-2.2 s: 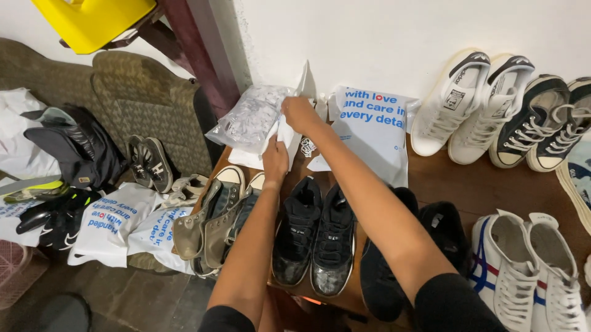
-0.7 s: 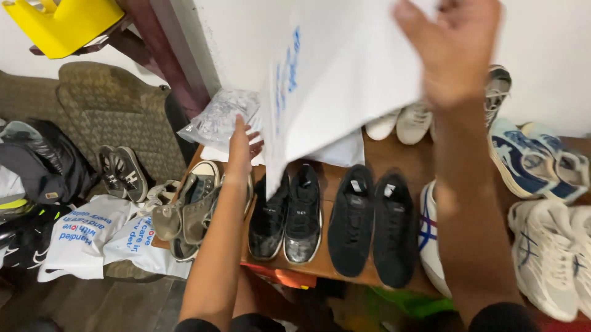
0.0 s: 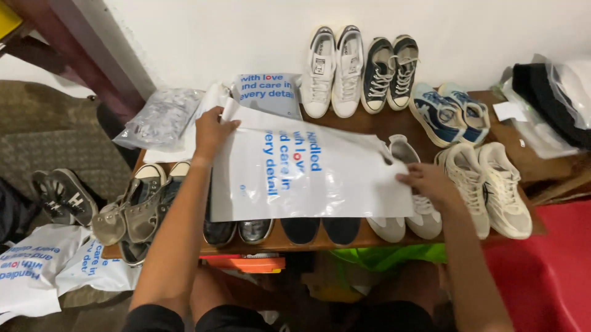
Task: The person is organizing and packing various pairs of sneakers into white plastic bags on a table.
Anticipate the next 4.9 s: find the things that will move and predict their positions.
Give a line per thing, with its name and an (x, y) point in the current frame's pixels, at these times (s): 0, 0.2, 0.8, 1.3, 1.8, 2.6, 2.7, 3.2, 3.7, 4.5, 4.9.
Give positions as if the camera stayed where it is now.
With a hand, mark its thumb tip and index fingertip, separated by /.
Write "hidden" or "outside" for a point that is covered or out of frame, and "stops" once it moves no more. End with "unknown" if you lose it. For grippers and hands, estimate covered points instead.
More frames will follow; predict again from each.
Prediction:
white plastic bag with blue lettering: (307, 173) (295, 172) (272, 177) (254, 177) (245, 172) (243, 171) (243, 173) (244, 173) (243, 172) (242, 169) (240, 168)
pair of white sneakers with red and blue stripes: (406, 210) (406, 210) (406, 210) (392, 186) (395, 153) (392, 146) (393, 142) (400, 120) (401, 102) (392, 141) (396, 139)
pair of black suede sneakers: (320, 230) (320, 230) (320, 230) (320, 230) (320, 230) (320, 230) (320, 230) (320, 230) (320, 230) (320, 230) (335, 167)
left hand: (237, 120)/(227, 112) (227, 124)/(206, 107) (362, 163)/(340, 165) (319, 159)/(316, 156) (300, 154)/(299, 157) (294, 157)/(294, 159) (292, 157)/(292, 158) (289, 160)/(290, 163) (291, 162)/(291, 164) (280, 154)/(282, 155) (272, 143)/(273, 147)
right hand: (396, 174)/(406, 165) (381, 186)/(386, 174) (351, 190)/(351, 173) (383, 162)/(394, 160) (396, 126)/(401, 123) (391, 120)/(393, 121) (393, 118)/(396, 120) (406, 100)/(410, 102) (412, 84)/(414, 89) (390, 115)/(395, 117) (309, 158)/(325, 163)

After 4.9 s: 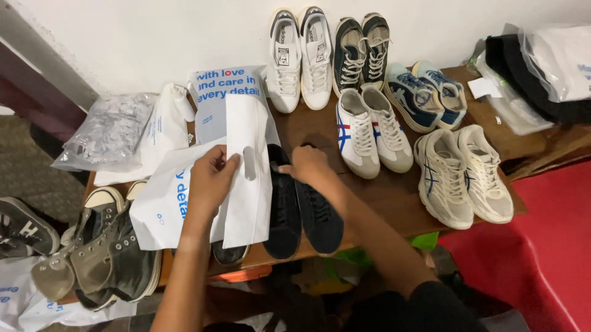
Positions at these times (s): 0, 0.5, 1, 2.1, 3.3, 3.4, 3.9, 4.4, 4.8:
white plastic bag with blue lettering: (201, 192) (202, 194) (196, 196) (218, 197) outside outside (331, 318) (325, 296) (319, 282)
pair of black suede sneakers: (303, 201) (300, 203) (309, 216) (315, 237) stops
left hand: (235, 158)/(238, 162) (239, 160)/(236, 165) (244, 159)/(240, 162) (281, 160)/(271, 132) (271, 303)/(281, 299) (268, 312)/(271, 304) (283, 292)/(275, 284) (273, 253)/(271, 249) (263, 239)/(275, 232)
right hand: (281, 165)/(299, 168) (288, 170)/(299, 172) (295, 178)/(307, 178) (284, 215)/(299, 179) (417, 271)/(418, 273) (393, 285)/(400, 292) (365, 262)/(363, 267) (360, 233)/(358, 236) (368, 227)/(357, 224)

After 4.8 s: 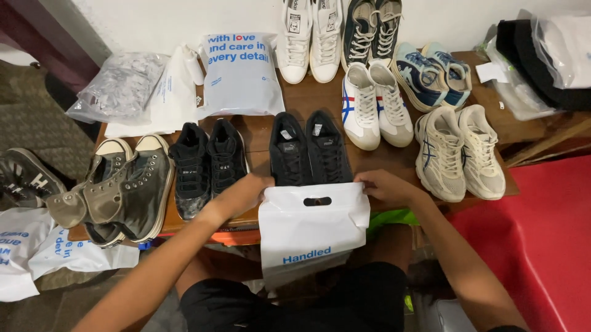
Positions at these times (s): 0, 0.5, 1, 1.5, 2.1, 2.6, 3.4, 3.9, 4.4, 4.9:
white plastic bag with blue lettering: (312, 240) (315, 228) (315, 220) (313, 224) (319, 217) (315, 217) (309, 210) (315, 210) (318, 208) (310, 172)
left hand: (262, 198)/(274, 192) (266, 185)/(272, 141) (267, 173)/(273, 148) (266, 179)/(269, 179) (265, 175)/(267, 181) (271, 171)/(279, 169) (266, 162)/(267, 161) (270, 151)/(273, 150) (268, 135)/(273, 135) (258, 77)/(263, 76)
right hand: (362, 192)/(353, 189) (357, 183)/(346, 140) (354, 166)/(346, 160) (356, 181)/(351, 173) (354, 164)/(355, 164) (353, 163)/(352, 162) (350, 160)/(349, 156) (356, 147)/(355, 142) (349, 131)/(347, 128) (367, 78)/(367, 78)

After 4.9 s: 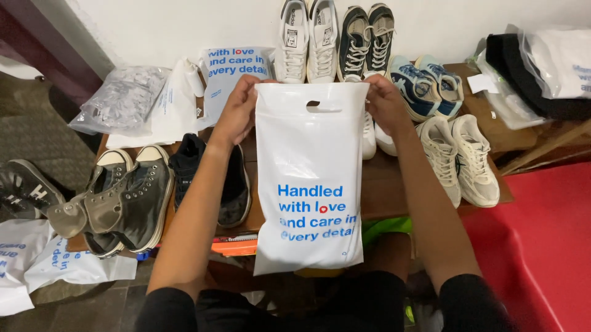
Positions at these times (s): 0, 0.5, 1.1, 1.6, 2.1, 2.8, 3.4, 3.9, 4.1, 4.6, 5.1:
left hand: (259, 88)/(264, 88) (253, 92)/(257, 98) (262, 113)/(257, 115) (262, 121)/(254, 115) (267, 121)/(262, 117) (261, 120)/(254, 121) (259, 120)/(252, 119) (272, 125)/(258, 105) (308, 160)/(303, 138) (303, 166)/(299, 150) (303, 167)/(298, 150)
right hand: (364, 88)/(364, 89) (355, 94)/(350, 90) (340, 112)/(356, 100) (343, 102)/(358, 86) (265, 123)/(260, 111) (284, 122)/(281, 108) (345, 118)/(346, 103) (348, 117)/(357, 101) (326, 149)/(331, 130) (316, 165)/(314, 151) (316, 165)/(314, 152)

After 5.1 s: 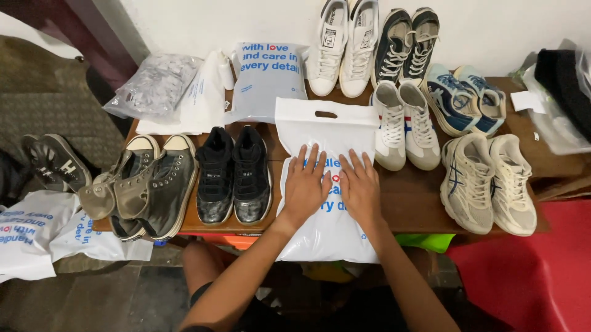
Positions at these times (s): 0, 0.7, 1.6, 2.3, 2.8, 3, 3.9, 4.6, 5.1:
white plastic bag with blue lettering: (329, 183) (325, 182) (317, 184) (242, 194) (234, 178) (234, 178) (234, 178) (234, 178) (246, 180)
pair of black sneakers with glossy toes: (234, 175) (233, 176) (230, 164) (220, 140) (324, 158) (342, 174) (334, 167) (334, 168) (338, 166)
left hand: (329, 173)/(325, 155) (241, 136)/(219, 143) (232, 127)/(214, 124) (220, 99)/(200, 103) (336, 121)/(321, 111) (352, 141)/(342, 135) (334, 192)/(308, 166) (230, 134)/(221, 118) (244, 123)/(241, 129)
right hand: (342, 172)/(341, 157) (364, 199)/(380, 184) (345, 193)/(366, 174) (271, 192)/(287, 167) (328, 221)/(336, 207) (382, 235)/(390, 216) (341, 207)/(368, 181) (348, 201)/(372, 181) (351, 177)/(360, 165)

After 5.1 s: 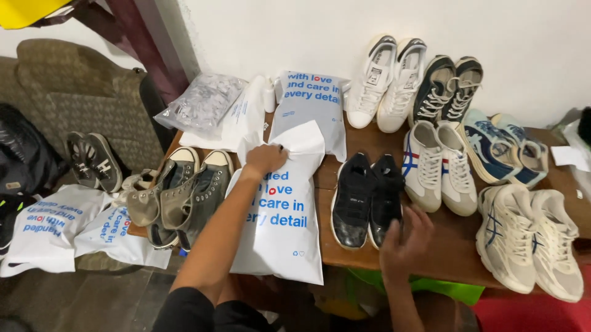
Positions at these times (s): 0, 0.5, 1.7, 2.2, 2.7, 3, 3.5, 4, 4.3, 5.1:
white plastic bag with blue lettering: (279, 203) (271, 212) stops
folded stack of white plastic bags: (242, 115) (244, 111) (235, 107) (234, 103) (232, 104) (230, 107) (231, 109) (230, 106) stops
left hand: (285, 147)/(279, 151) (240, 144)/(243, 131) (215, 130)/(227, 116) (226, 134)/(222, 117) (223, 138)/(226, 130) (224, 141)/(226, 137) (225, 135)/(222, 131) (225, 132)/(218, 129) (223, 132)/(218, 130) (222, 138)/(224, 130)
right hand: (395, 217)/(404, 206) (261, 138)/(260, 127) (247, 124)/(253, 116) (217, 100)/(242, 104) (227, 105)/(235, 101) (240, 129)/(243, 128) (251, 143)/(248, 141) (239, 111)/(242, 112) (228, 116)/(238, 115) (232, 121)/(230, 115)

